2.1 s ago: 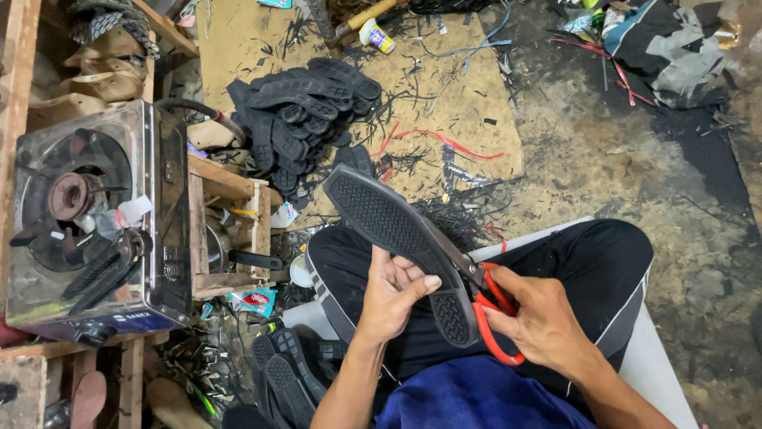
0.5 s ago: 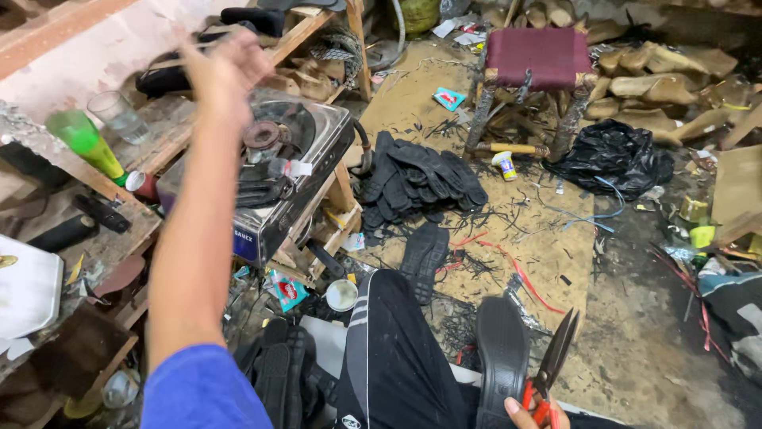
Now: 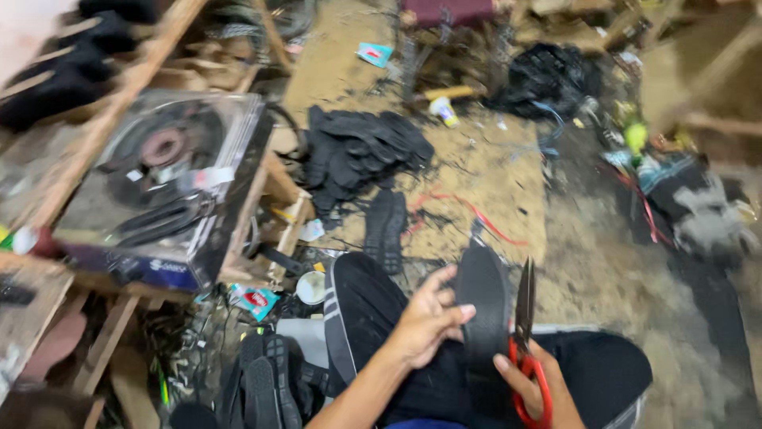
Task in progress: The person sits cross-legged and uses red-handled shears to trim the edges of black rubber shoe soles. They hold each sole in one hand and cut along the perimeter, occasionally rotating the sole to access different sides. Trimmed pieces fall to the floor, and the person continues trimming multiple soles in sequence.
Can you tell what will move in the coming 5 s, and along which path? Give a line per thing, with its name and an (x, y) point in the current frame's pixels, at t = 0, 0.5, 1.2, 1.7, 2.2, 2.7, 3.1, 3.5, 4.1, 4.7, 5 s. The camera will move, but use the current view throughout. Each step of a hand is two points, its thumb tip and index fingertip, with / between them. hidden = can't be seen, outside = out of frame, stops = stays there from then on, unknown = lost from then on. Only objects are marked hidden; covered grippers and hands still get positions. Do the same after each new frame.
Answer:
red-handled shears: (524, 343) (508, 364) (476, 350) (475, 360) (474, 352) (478, 361) (477, 362) (499, 377) (490, 377) (488, 381) (503, 376)
black rubber shoe sole: (483, 316) (430, 291) (423, 302) (417, 303) (422, 311) (428, 320) (428, 326) (418, 319) (419, 338) (414, 343) (411, 341)
left hand: (465, 309)/(458, 270) (425, 285)/(411, 244) (437, 319)/(413, 266) (417, 316)/(408, 268) (418, 304)/(409, 271) (420, 309)/(416, 282) (422, 317)/(419, 292) (414, 317)/(415, 288) (419, 339)/(424, 318) (411, 343)/(423, 322) (406, 342)/(415, 321)
right hand: (501, 362)/(505, 333) (487, 382)/(508, 392) (444, 384)/(485, 336) (456, 392)/(486, 365) (447, 392)/(485, 348) (455, 392)/(488, 368) (450, 398)/(489, 369) (483, 422)/(496, 382) (474, 426)/(508, 371) (479, 428)/(510, 381) (487, 406)/(518, 383)

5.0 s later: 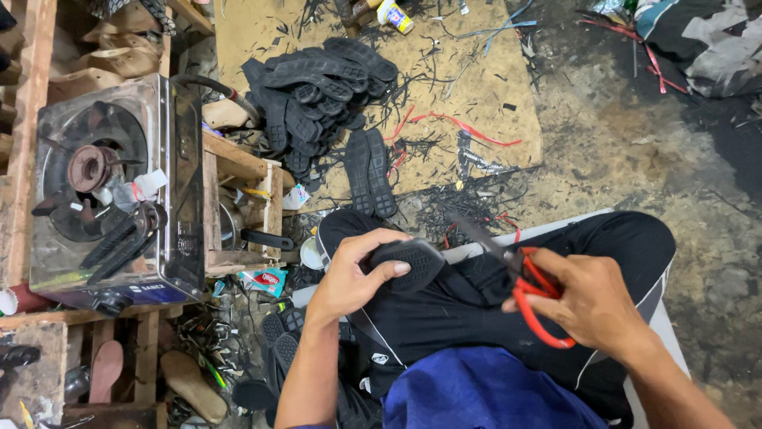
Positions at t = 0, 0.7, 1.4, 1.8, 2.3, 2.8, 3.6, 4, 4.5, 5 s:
red-handled shears: (516, 269) (568, 223) (467, 274) (453, 259) (452, 259) (452, 270) (456, 271) (447, 271) (461, 270) (446, 273)
black rubber shoe sole: (408, 265) (436, 243) (375, 225) (366, 232) (370, 229) (334, 208) (351, 204) (349, 198) stops
left hand: (404, 267)/(407, 243) (435, 249)/(429, 234) (377, 233)/(368, 210) (387, 242)/(380, 219) (389, 237)/(384, 217) (371, 231)/(355, 206) (390, 238)/(371, 200) (369, 218)/(349, 186) (366, 223)/(349, 192) (367, 229)/(349, 193)
right hand: (505, 304)/(533, 271) (520, 260)/(534, 242) (453, 307)/(472, 249) (432, 303)/(464, 250) (429, 299)/(462, 246) (435, 310)/(463, 264) (446, 308)/(464, 260) (435, 311)/(461, 264) (450, 299)/(473, 282) (434, 313)/(460, 266)

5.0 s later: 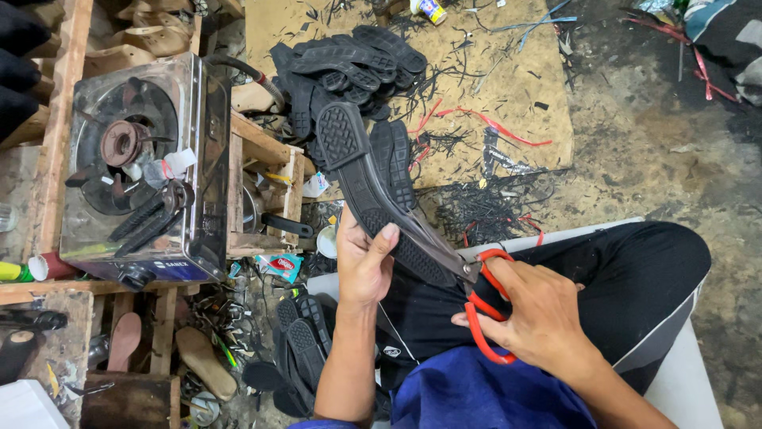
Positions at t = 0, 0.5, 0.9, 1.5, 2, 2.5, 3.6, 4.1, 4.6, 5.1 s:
red-handled shears: (473, 279) (474, 286) (478, 292) (477, 292) (479, 290) (489, 274) (467, 255) (482, 262) (500, 277) (482, 275)
black rubber shoe sole: (375, 200) (381, 209) (387, 211) (408, 247) (415, 261) (441, 270) (420, 244) (416, 240) (402, 236) (399, 244)
left hand: (395, 229)/(379, 190) (401, 238)/(384, 192) (383, 224)/(389, 199) (409, 246)/(383, 197) (415, 260)/(384, 199) (443, 265)/(414, 202) (420, 244)/(414, 221) (415, 237)/(407, 205) (403, 245)/(404, 210) (401, 251)/(405, 218)
right hand: (457, 319)/(488, 273) (461, 328)/(488, 280) (467, 328)/(479, 289) (471, 317)/(491, 312) (472, 315)/(497, 304) (474, 288)/(492, 285) (450, 302)/(490, 245) (469, 311)/(508, 269) (502, 319)/(531, 277) (478, 319)/(505, 266)

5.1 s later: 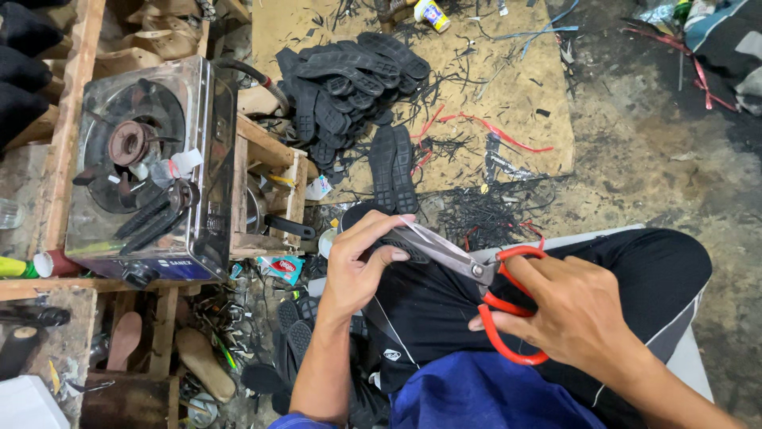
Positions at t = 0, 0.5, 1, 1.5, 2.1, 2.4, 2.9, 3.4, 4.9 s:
red-handled shears: (483, 276) (557, 244) (514, 259) (482, 260) (481, 268) (480, 276) (478, 275) (516, 250) (531, 282)
black rubber shoe sole: (402, 244) (355, 194) (428, 213) (396, 213) (372, 195) (360, 178) (360, 177) (460, 271) (403, 307)
left hand: (404, 252)/(409, 219) (322, 179)/(293, 162) (435, 230)/(420, 191) (424, 244)/(393, 203) (411, 233)/(369, 187) (402, 232)/(366, 178) (403, 235)/(364, 180) (437, 239)/(450, 225) (423, 290)/(435, 246)
right hand: (479, 320)/(507, 268) (538, 264)/(562, 261) (498, 287)/(521, 275) (461, 304)/(504, 256) (462, 314)/(504, 268) (467, 313)/(500, 280) (464, 318)/(499, 274) (482, 290)/(488, 274) (541, 314)/(564, 273)

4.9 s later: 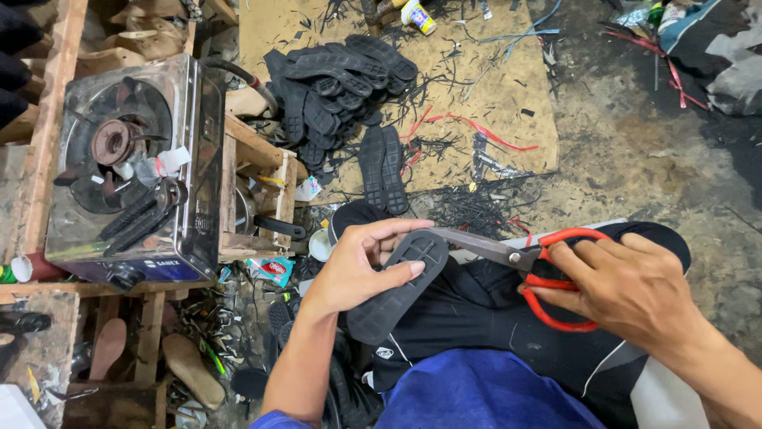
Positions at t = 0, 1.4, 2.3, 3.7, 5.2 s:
red-handled shears: (524, 260) (513, 236) (537, 247) (548, 216) (625, 209)
black rubber shoe sole: (399, 286) (475, 218) (466, 207) (315, 225) (308, 317)
black rubber shoe sole: (392, 169) (392, 169) (392, 169) (392, 169) (421, 139)
left hand: (419, 268)/(429, 225) (477, 254)/(470, 211) (461, 219)/(460, 196) (322, 223)/(310, 213) (422, 129)/(426, 122)
right hand: (535, 290)/(556, 249) (488, 268)/(496, 247) (525, 272)/(545, 251) (539, 219)/(537, 226) (610, 211)/(614, 207)

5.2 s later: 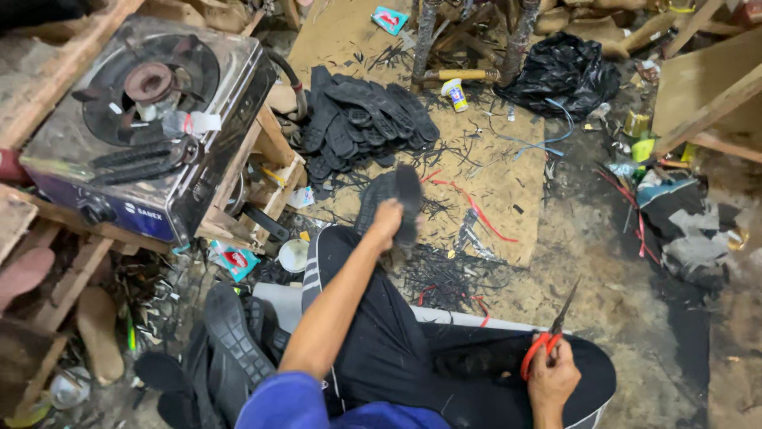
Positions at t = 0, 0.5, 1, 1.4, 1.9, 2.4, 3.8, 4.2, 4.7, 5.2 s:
red-handled shears: (552, 336) (473, 350) (441, 354) (438, 356) (442, 345) (445, 345) (430, 343) (428, 338) (425, 338) (430, 331)
black rubber shoe sole: (406, 205) (393, 238) (377, 249) (383, 264) (390, 282) (390, 286) (375, 288) (378, 293) (377, 299) (375, 303)
left hand: (409, 199)/(414, 194) (400, 266)/(389, 217) (399, 277)/(389, 228) (402, 295)/(397, 246) (407, 312)/(407, 264) (402, 319)/(405, 267) (377, 286)/(378, 248) (373, 274)/(380, 253) (375, 283)/(382, 265) (373, 290)/(379, 271)
right hand: (540, 333)/(544, 330) (465, 370)/(464, 375) (428, 379)/(451, 346) (427, 376)/(446, 353) (429, 371)/(454, 342) (431, 369)/(455, 346) (404, 380)/(447, 360) (400, 375)/(444, 337) (397, 373)/(441, 349) (402, 373)/(448, 335)

